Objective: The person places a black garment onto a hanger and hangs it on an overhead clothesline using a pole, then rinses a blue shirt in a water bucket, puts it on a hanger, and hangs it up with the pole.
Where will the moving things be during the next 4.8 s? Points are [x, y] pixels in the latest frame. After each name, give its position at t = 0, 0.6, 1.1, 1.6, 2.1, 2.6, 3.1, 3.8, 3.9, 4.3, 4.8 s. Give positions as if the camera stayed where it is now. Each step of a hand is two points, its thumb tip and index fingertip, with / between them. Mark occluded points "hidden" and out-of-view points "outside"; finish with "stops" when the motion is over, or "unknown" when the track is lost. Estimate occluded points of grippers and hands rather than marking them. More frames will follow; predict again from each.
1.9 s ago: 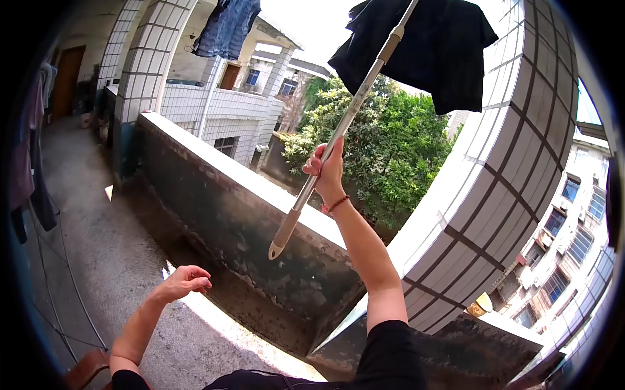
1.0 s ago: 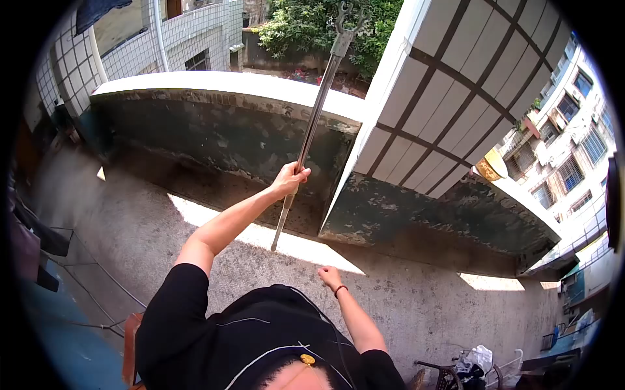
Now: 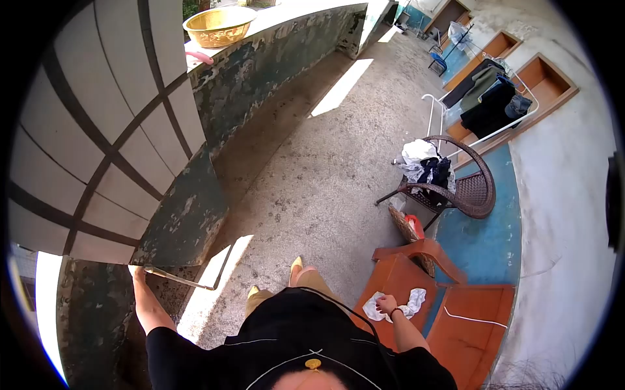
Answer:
metal clothes-hanging pole: [176, 279] [204, 256] hidden hidden hidden hidden hidden hidden hidden hidden hidden
left hand: [142, 252]/[140, 247] [235, 251]/[232, 254] [291, 111]/[291, 112] [393, 77]/[391, 79] [362, 66]/[361, 68] [396, 42]/[395, 43] [390, 38]/[390, 39] [409, 27]/[409, 28] [409, 27]/[408, 27] [398, 26]/[399, 26] [416, 22]/[416, 22]
right hand: [377, 301]/[376, 303] [422, 182]/[420, 187] [498, 84]/[500, 84] [485, 62]/[484, 66] [443, 68]/[442, 69] [429, 89]/[429, 89] [434, 62]/[434, 62] [429, 57]/[429, 57] [430, 55]/[430, 55] [432, 40]/[432, 40] [429, 45]/[429, 46]

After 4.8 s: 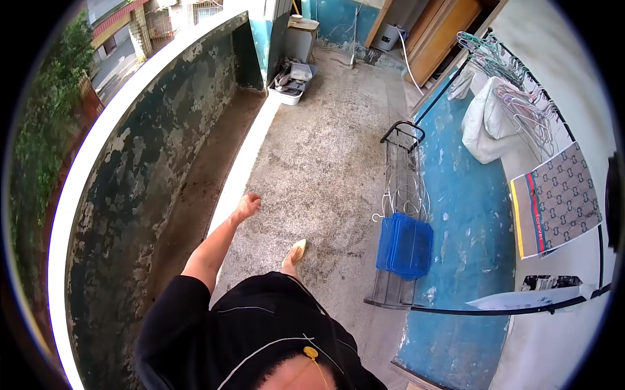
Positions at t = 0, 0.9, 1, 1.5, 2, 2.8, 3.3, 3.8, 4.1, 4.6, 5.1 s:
light blue shirt: hidden [402, 33] [402, 33] [402, 33] [402, 33] [402, 33] [402, 33] [402, 33] [402, 33] [402, 18] [401, 22]
white hose with metal tap: [406, 57] [406, 57] [406, 57] [406, 57] [406, 57] [406, 57] [406, 57] [406, 57] [406, 57] [406, 57] [392, 48]
left hand: [258, 202]/[259, 201] [323, 75]/[324, 77] [345, 64]/[345, 66] [342, 63]/[341, 64] [370, 41]/[370, 42] [394, 25]/[393, 26] [399, 16]/[399, 17] [393, 20]/[393, 20] [392, 18]/[391, 19] [392, 15]/[392, 16] [396, 27]/[395, 29]
right hand: [335, 345]/[337, 345] [381, 163]/[382, 164] [385, 154]/[386, 155] [413, 84]/[412, 84] [411, 74]/[411, 74] [413, 43]/[413, 44] [407, 32]/[406, 33] [408, 34]/[405, 35] [406, 37]/[405, 37] [401, 15]/[401, 15] [396, 22]/[396, 22]

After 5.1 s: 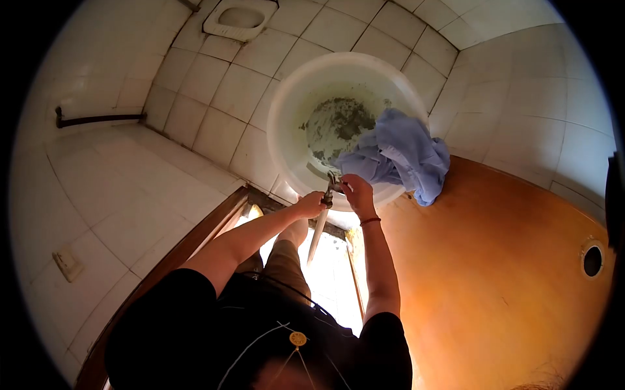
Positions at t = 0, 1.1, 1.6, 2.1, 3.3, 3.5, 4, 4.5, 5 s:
light blue shirt: [402, 156] [402, 154] [417, 154] [335, 110] [332, 129] [338, 131] [340, 137] [340, 137] [341, 141]
white hose with metal tap: [324, 210] [325, 207] [345, 207] [330, 224] [326, 208] [343, 211] [393, 193] [396, 196] [413, 194]
left hand: [327, 203]/[324, 202] [333, 205]/[330, 201] [350, 200]/[349, 200] [305, 177]/[304, 166] [290, 152]/[290, 146] [296, 148]/[296, 143] [302, 145]/[299, 140] [304, 147]/[302, 143] [314, 145]/[312, 141]
right hand: [343, 184]/[344, 177] [419, 194]/[422, 193] [469, 153]/[466, 150] [303, 124]/[311, 104] [312, 227]/[321, 226] [329, 226]/[334, 230] [373, 214]/[385, 211] [381, 212]/[384, 217] [396, 208]/[400, 213]

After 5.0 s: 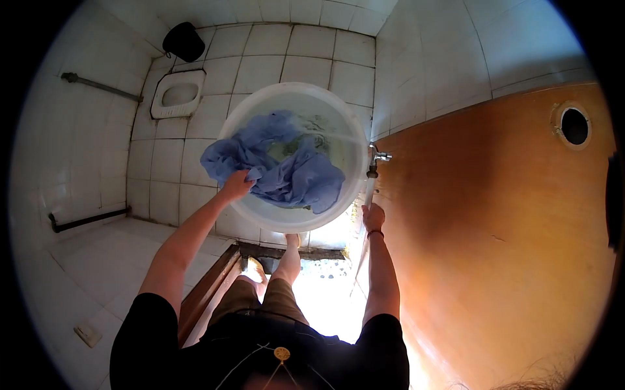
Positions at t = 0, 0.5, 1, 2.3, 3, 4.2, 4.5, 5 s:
light blue shirt: [275, 168] [276, 170] [272, 172] [172, 149] [268, 153] [153, 140] hidden [215, 191]
left hand: [253, 181]/[251, 178] [249, 184]/[248, 179] [264, 194]/[264, 171] [108, 110]/[120, 106] [252, 166]/[253, 157] [98, 144]/[105, 115] unknown
right hand: [361, 206]/[368, 208] [358, 213]/[373, 208] [312, 184]/[312, 167] outside/[320, 4] [305, 154]/[304, 143] outside unknown

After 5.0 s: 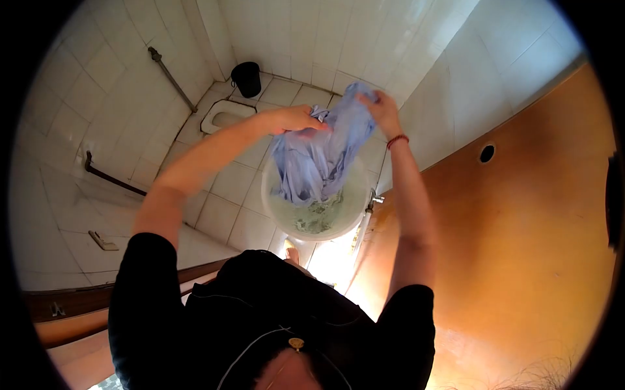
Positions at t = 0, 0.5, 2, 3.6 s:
light blue shirt: [320, 151] [344, 174] [321, 153] [283, 170]
left hand: [326, 134]/[318, 135] [339, 190]/[323, 189] [330, 162]/[330, 149] [234, 155]/[232, 162]

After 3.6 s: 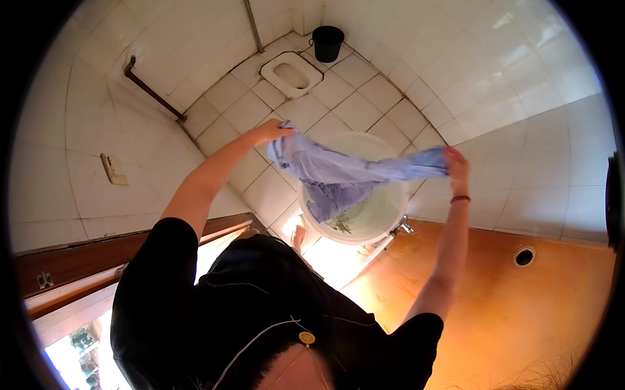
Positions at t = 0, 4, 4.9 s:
left hand: [295, 132]/[289, 136] [302, 107]/[301, 115] [358, 161]/[361, 140]

